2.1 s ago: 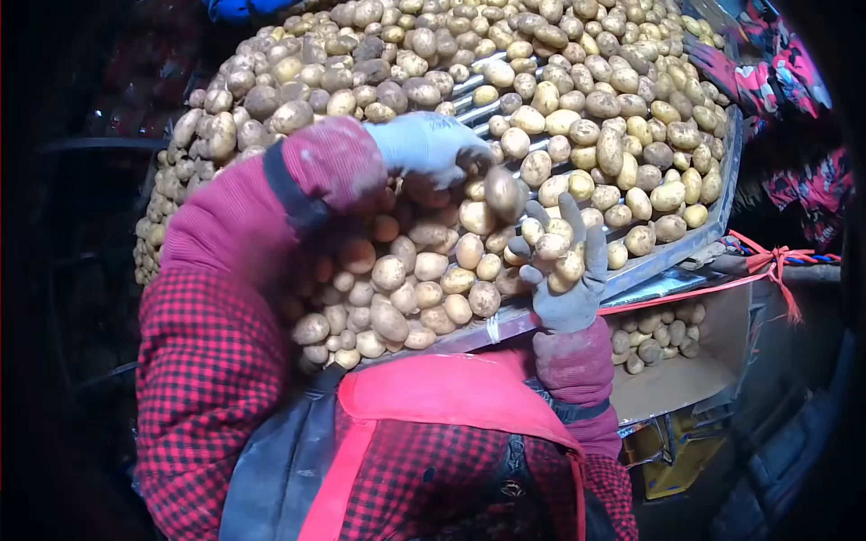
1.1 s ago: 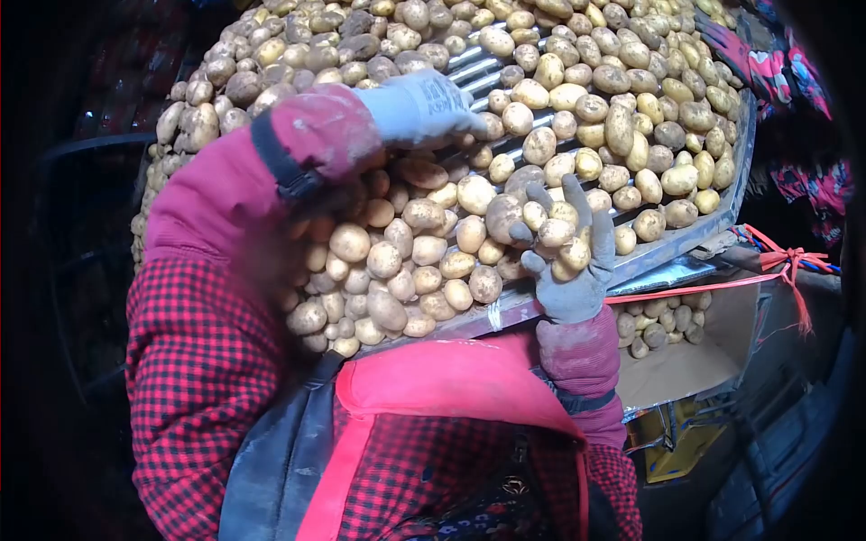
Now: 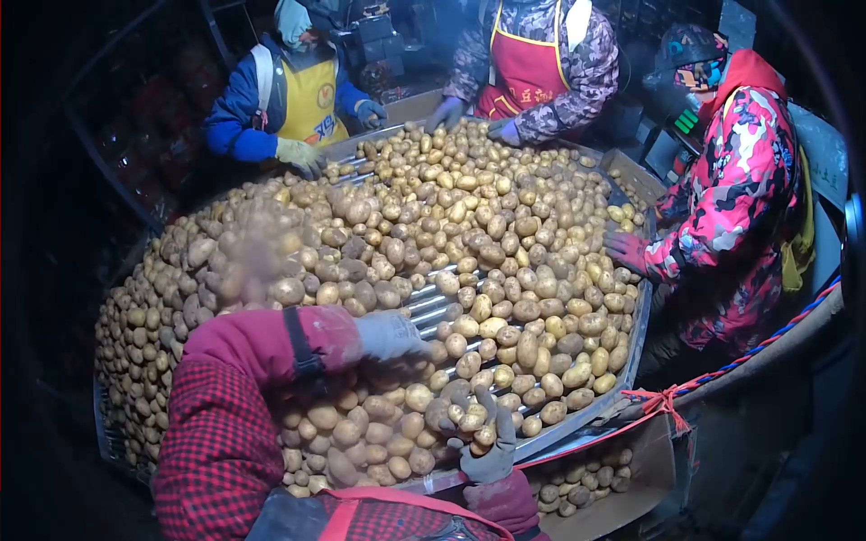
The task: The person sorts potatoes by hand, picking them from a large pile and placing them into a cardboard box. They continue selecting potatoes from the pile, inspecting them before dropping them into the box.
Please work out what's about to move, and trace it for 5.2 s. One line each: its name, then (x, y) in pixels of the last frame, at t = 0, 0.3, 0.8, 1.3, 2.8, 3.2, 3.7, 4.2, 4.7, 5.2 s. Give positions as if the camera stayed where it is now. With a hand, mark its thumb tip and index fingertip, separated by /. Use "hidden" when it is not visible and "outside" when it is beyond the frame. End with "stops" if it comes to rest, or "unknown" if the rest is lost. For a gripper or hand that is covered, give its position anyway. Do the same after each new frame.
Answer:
handful of small potatoes: (474, 422) (471, 421) (463, 438) (457, 434) outside outside outside hidden hidden hidden
left hand: (411, 362)/(422, 356) (450, 384)/(474, 369) (447, 421)/(459, 402) (447, 411)/(475, 393) outside/(525, 532) (511, 515)/(521, 502) (513, 515)/(518, 499) outside/(580, 530) outside (500, 536)/(522, 529)
right hand: (476, 425)/(484, 391) (465, 426)/(481, 392) (447, 441)/(476, 395) (475, 413)/(455, 398) outside outside outside outside outside outside

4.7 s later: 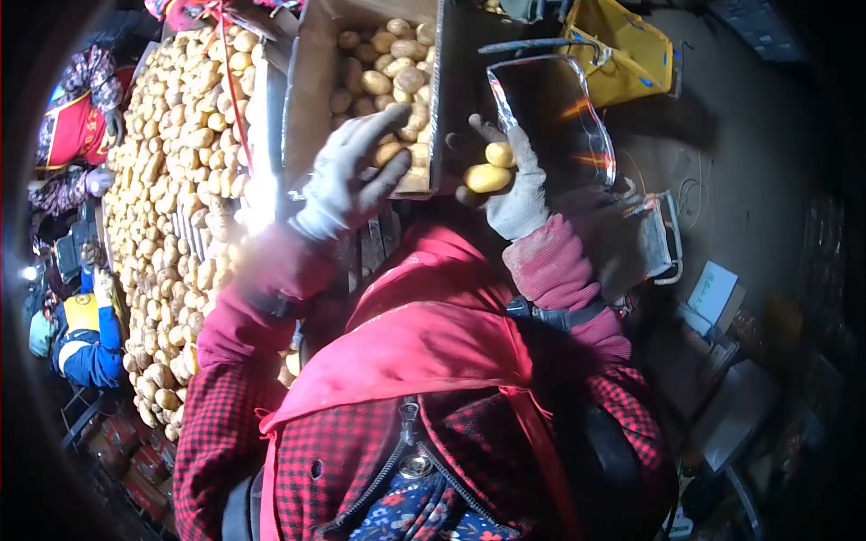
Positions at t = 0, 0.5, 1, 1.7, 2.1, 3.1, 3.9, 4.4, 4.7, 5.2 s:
round brown potato with a pale patch: hidden hidden hidden hidden hidden (196, 225) (264, 200) (281, 221) (308, 195) hidden
oblong yellow potato: (487, 177) (621, 250) hidden hidden hidden hidden hidden hidden hidden hidden
small yellow potato: (501, 154) (634, 236) (618, 280) (665, 110) hidden hidden hidden hidden hidden hidden
tan potato: hidden hidden hidden hidden hidden hidden hidden (205, 222) (282, 168) hidden
left hand: (407, 158)/(405, 109) (357, 181)/(362, 153) (354, 180)/(359, 153) (352, 181)/(355, 154) (330, 203)/(325, 165) (204, 232)/(192, 206) (225, 205)/(213, 210) (217, 228)/(193, 203) (243, 246)/(229, 203) (195, 198)/(173, 174)
right hand: (522, 129)/(477, 123) (652, 229)/(629, 214) (636, 269)/(626, 264) (691, 102)/(667, 95) (450, 54)/(429, 52) (213, 187)/(216, 198) (250, 156)/(246, 188) (255, 185)/(250, 198) (279, 155)/(274, 158) (375, 104)/(379, 94)

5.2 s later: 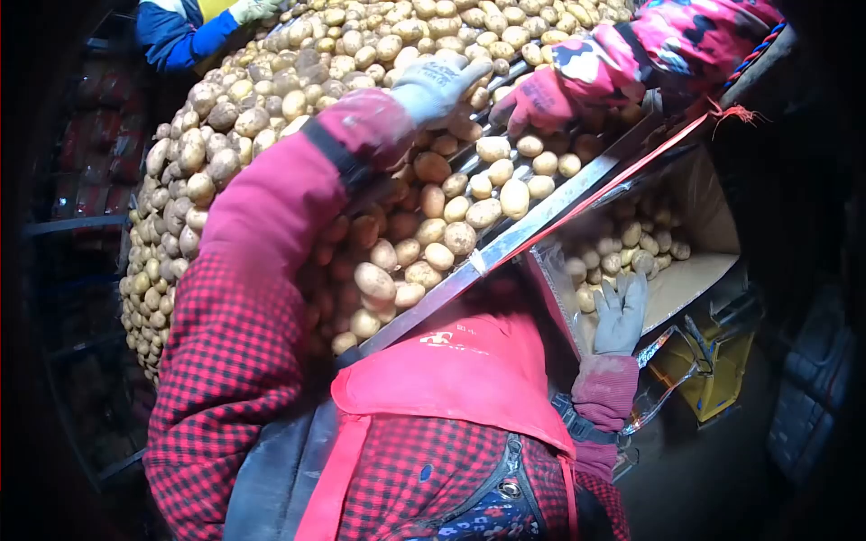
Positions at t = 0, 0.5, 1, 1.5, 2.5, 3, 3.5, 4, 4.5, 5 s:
large pale oval potato: hidden hidden hidden hidden (508, 221) (500, 216) (498, 237) (498, 229) (495, 221) (496, 221)
left hand: (471, 114)/(485, 67) (493, 115)/(502, 87) (466, 121)/(480, 87) (423, 175)/(432, 170) (432, 57)/(430, 27) (487, 106)/(502, 79) (413, 15)/outside (468, 46)/(465, 17) (489, 128)/(515, 94) (412, 53)/(416, 35)
right hand: (637, 283)/(638, 269) (617, 287)/(614, 263) (634, 313)/(625, 283) (545, 201)/(519, 181) (486, 192)/(483, 154) (474, 191)/(476, 145) (487, 180)/(471, 156) (481, 182)/(468, 152) (469, 184)/(468, 144) (480, 188)/(470, 148)

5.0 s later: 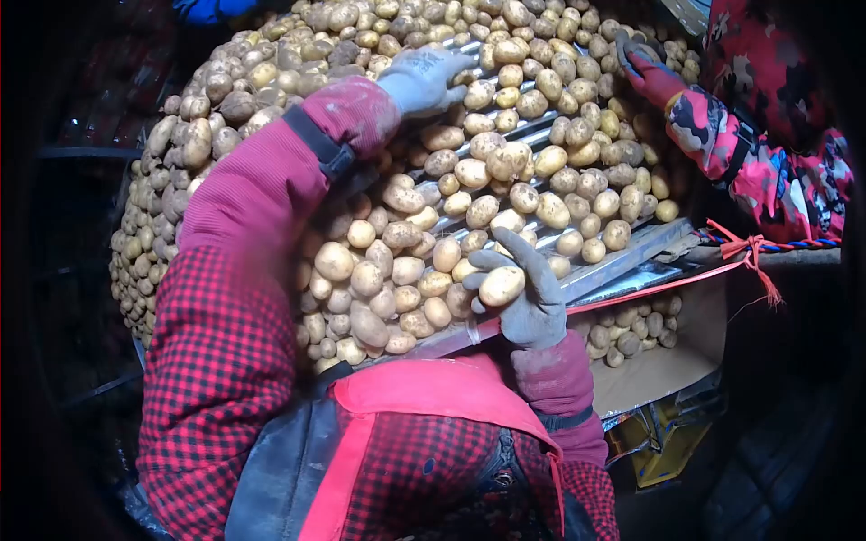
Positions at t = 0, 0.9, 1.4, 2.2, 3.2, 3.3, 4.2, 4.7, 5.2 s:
large pale oval potato: (502, 285) (497, 271) (580, 231) (574, 191) stops
left hand: (464, 85)/(474, 62) (502, 136)/(516, 85) (447, 160)/(457, 129) (460, 137)/(469, 85) (466, 46)/(461, 35) (469, 48)/(463, 41) (453, 128)/(482, 73) (481, 114)/(492, 67) (551, 122)/(544, 73)
right hand: (498, 285)/(500, 234) (497, 286)/(515, 224) (604, 265)/(572, 223) (547, 272)/(513, 235) (519, 248)/(490, 229) (517, 246)/(488, 228) (539, 243)/(498, 220) (516, 257)/(491, 223) (522, 250)/(485, 224)

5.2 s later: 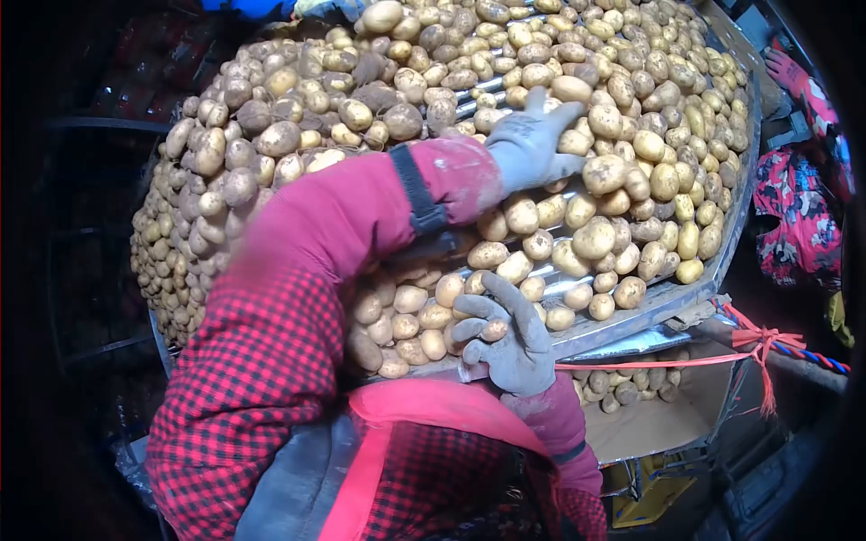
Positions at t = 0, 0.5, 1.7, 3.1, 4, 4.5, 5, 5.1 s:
round pale potato: hidden hidden hidden hidden hidden hidden (527, 147) (519, 118)
left hand: (577, 165)/(577, 108) (604, 132)/(607, 87) (490, 8)/outside (457, 79)/(511, 46) (518, 97)/(525, 77) (507, 150)/(518, 137) (513, 168)/(516, 138) (517, 135)/(504, 101)
right hand: (518, 311)/(486, 276) (525, 310)/(488, 278) (523, 305)/(488, 276) (517, 317)/(489, 277) (503, 321)/(485, 278) (521, 316)/(490, 278) stops

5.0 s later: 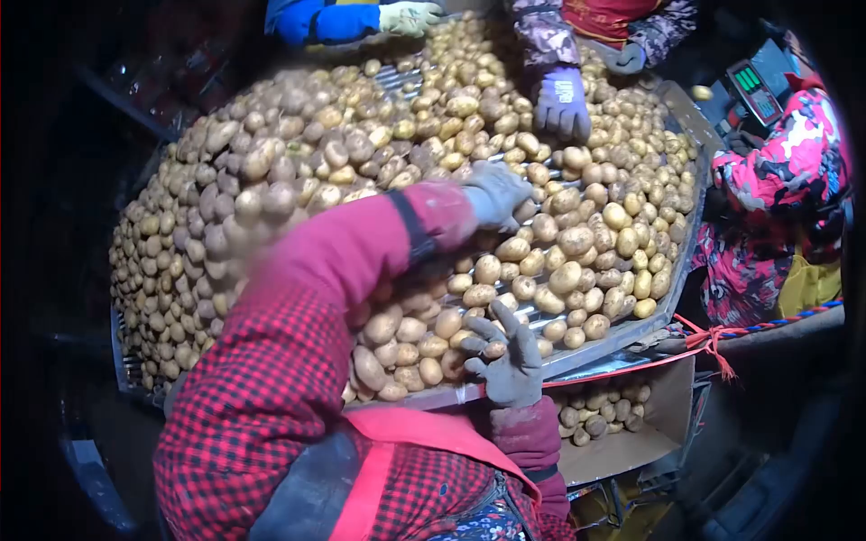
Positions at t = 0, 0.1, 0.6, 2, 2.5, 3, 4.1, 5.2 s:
tiny tan potato: (494, 350) (494, 351) (497, 353) hidden (553, 531) hidden hidden hidden
round pale potato: (524, 208) (520, 186) (545, 163) (569, 457) (573, 532) (631, 515) hidden hidden
left hand: (512, 224)/(515, 202) (519, 198)/(510, 173) (551, 177)/(556, 176) (579, 456)/(603, 437) (530, 482)/(552, 468) (508, 480)/(530, 461) (476, 198)/(485, 175) (496, 214)/(500, 202)
right hand: (522, 333)/(498, 305) (521, 333)/(498, 304) (522, 339)/(506, 304) (572, 465)/(558, 439) outside/(579, 519) (647, 519)/(652, 517) (507, 348)/(494, 324) (525, 336)/(504, 308)

